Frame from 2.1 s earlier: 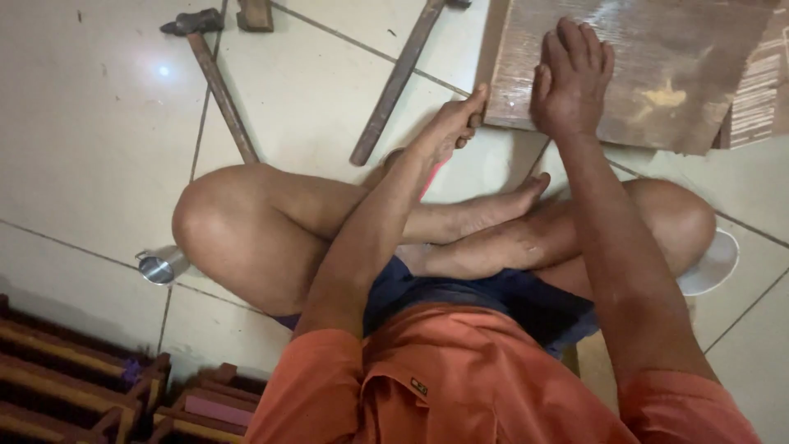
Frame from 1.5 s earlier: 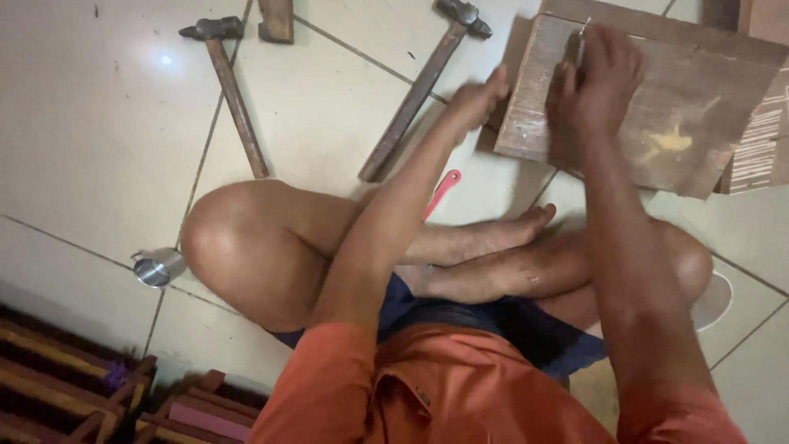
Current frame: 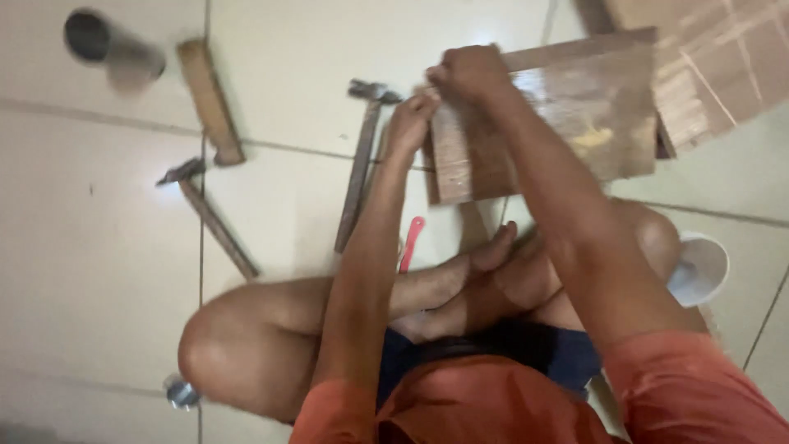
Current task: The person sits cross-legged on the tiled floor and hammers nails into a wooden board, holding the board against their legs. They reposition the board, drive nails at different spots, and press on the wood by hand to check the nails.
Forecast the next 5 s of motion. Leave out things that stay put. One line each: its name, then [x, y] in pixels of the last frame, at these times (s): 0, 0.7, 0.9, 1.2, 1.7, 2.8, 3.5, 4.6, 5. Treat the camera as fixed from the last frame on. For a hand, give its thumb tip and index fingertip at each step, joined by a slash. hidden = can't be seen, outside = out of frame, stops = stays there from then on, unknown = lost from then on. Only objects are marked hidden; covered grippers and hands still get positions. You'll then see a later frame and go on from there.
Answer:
left hand: [440, 92]/[441, 97] [388, 79]/[393, 101] [375, 105]/[378, 117] [356, 141]/[352, 130] [372, 151]/[372, 143] [424, 144]/[419, 135] [476, 103]/[443, 71] [456, 120]/[435, 84] [449, 121]/[433, 83]
right hand: [426, 74]/[448, 76] [653, 223]/[655, 215] [637, 243]/[636, 239] [617, 225]/[624, 227] [637, 226]/[648, 222] [704, 171]/[706, 165] [500, 92]/[490, 85] [492, 99]/[484, 91] [489, 96]/[487, 90]

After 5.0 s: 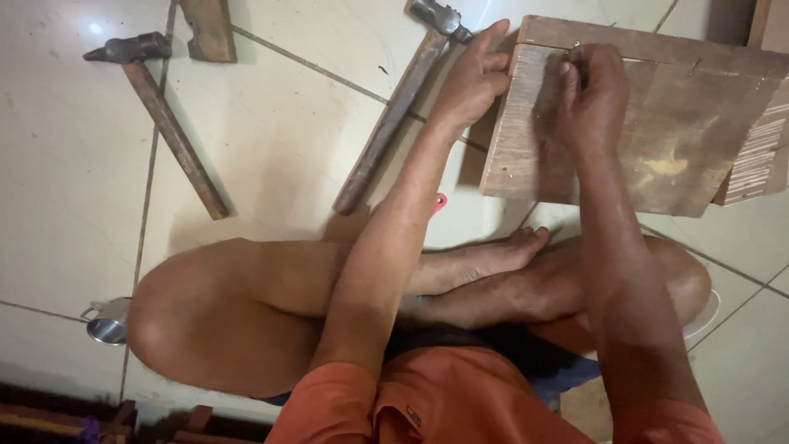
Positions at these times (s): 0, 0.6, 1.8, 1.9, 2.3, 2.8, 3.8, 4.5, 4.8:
large hammer with dark handle: [394, 109] [394, 109] [394, 109] [394, 109] [394, 109] [394, 109] [395, 91] [505, 168] [524, 162]
small metal nail: [576, 46] [569, 48] [552, 57] [548, 58] [547, 58] [542, 57] [527, 46] [509, 36] [505, 37]
left hand: [508, 81]/[504, 21] [503, 53]/[515, 48] [491, 60]/[510, 64] [495, 61]/[514, 65] [492, 58]/[512, 64] [491, 58]/[512, 65] [385, 118]/[368, 83] [462, 155]/[455, 156] [473, 155]/[470, 140]
right hand: [572, 68]/[574, 60] [567, 59]/[571, 60] [546, 65]/[554, 61] [540, 66]/[550, 62] [537, 64]/[543, 59] [533, 64]/[540, 57] [525, 52]/[530, 45] [505, 45]/[512, 45] [504, 45]/[509, 44]

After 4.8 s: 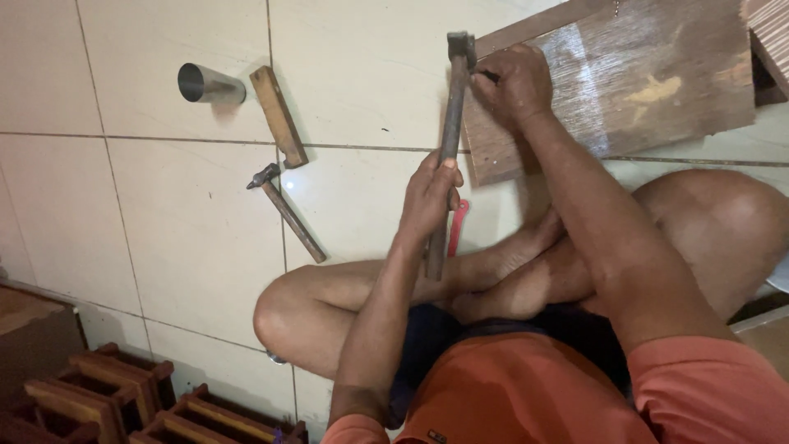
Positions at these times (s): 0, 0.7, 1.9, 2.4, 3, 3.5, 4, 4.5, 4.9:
large hammer with dark handle: [449, 148] [439, 157] [441, 170] [458, 198] [456, 196] [444, 162] [373, 147] [405, 126] [436, 154]
small metal nail: [472, 72] [473, 73] [472, 75] [469, 89] stops
left hand: [449, 161]/[456, 152] [442, 168]/[452, 172] [443, 185]/[453, 192] [460, 204]/[470, 204] [461, 212]/[467, 203] [447, 201]/[443, 176] [405, 225]/[414, 206] [403, 191]/[406, 167] [435, 190]/[434, 178]
right hand: [475, 77]/[479, 74] [474, 77]/[482, 75] [485, 79]/[485, 70] [496, 47]/[497, 37] [496, 46]/[498, 37] [499, 43]/[502, 43] stops

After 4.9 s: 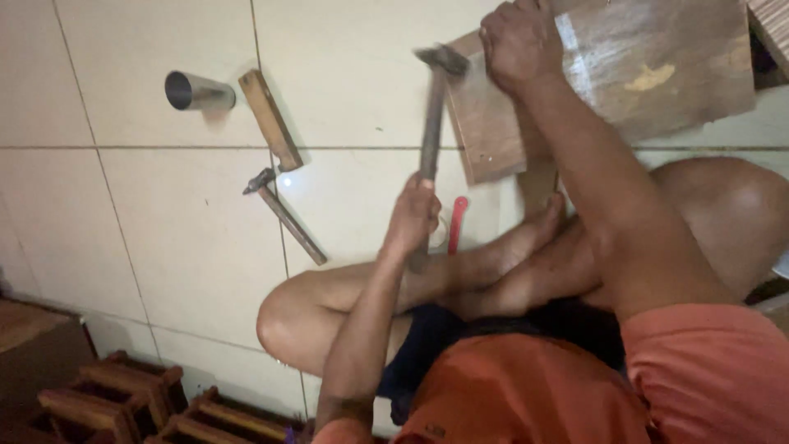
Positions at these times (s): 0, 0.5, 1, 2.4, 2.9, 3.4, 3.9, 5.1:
large hammer with dark handle: [429, 150] [427, 141] [342, 195] [378, 151] [421, 171] [404, 178] [366, 123] [359, 109]
left hand: [430, 188]/[428, 174] [421, 186]/[417, 165] [408, 196]/[408, 172] [396, 212]/[400, 206] [427, 231]/[431, 221] [409, 221]/[408, 213] [375, 141]/[365, 138] [370, 138]/[363, 139]
right hand: [488, 33]/[491, 38] [489, 34]/[492, 37] [490, 36]/[492, 39] [494, 57]/[497, 63] [486, 64]/[491, 71] [484, 88]/[489, 89] [427, 58]/[446, 8] [468, 9]/[472, 10]

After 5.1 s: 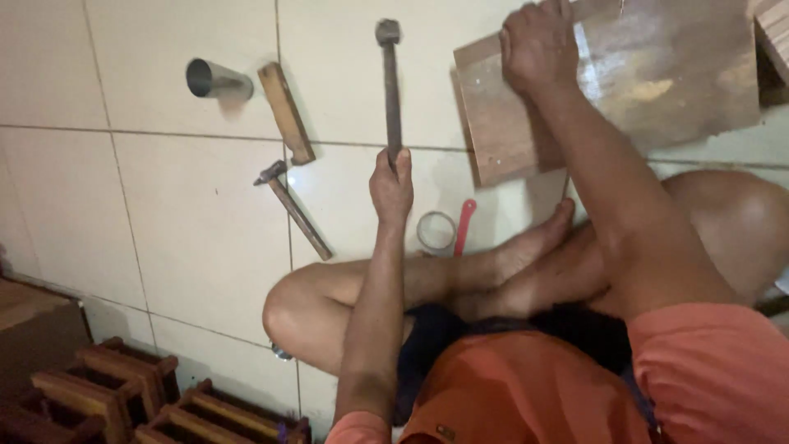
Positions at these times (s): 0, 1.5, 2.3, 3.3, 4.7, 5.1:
left hand: [404, 152]/[395, 152] [469, 183]/[461, 168] [494, 206]/[491, 189] [497, 210]/[494, 192] [452, 92]/[459, 90] [456, 98]/[482, 105]
right hand: [509, 37]/[512, 37] [549, 146]/[557, 118] [783, 189]/outside [788, 213]/outside [520, 96]/[512, 84] [511, 100]/[506, 90]

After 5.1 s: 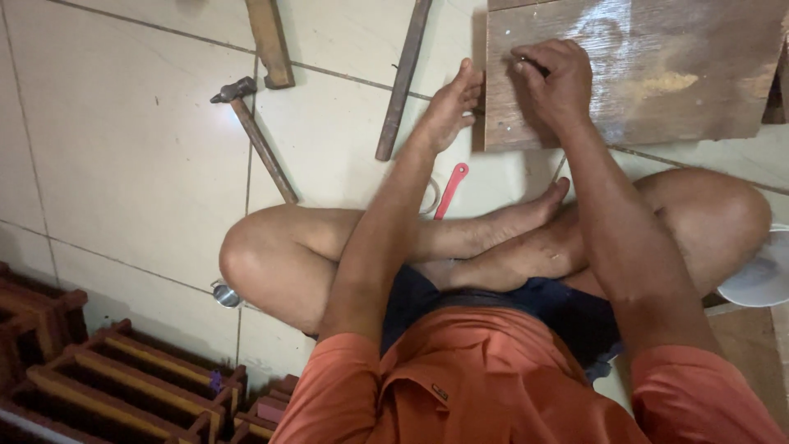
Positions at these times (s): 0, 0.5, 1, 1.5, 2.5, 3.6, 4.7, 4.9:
large hammer with dark handle: [406, 68] [406, 68] [406, 68] [406, 68] [406, 68] [406, 68] [469, 154] [464, 154]
small metal nail: [523, 59] [522, 64] [521, 66] [519, 64] [517, 66] [514, 65] [499, 60] hidden
left hand: [469, 52]/[487, 68] [475, 48]/[490, 73] [479, 52]/[493, 73] [477, 50]/[492, 72] [476, 67]/[502, 75] [463, 77]/[445, 53] [463, 175]/[466, 164] [464, 168]/[466, 159]
right hand: [522, 69]/[520, 56] [521, 75]/[521, 66] [520, 76]/[520, 66] [519, 75]/[520, 65] [513, 73]/[516, 61] [515, 76]/[513, 62] [503, 72]/[506, 34] [504, 70]/[510, 29]

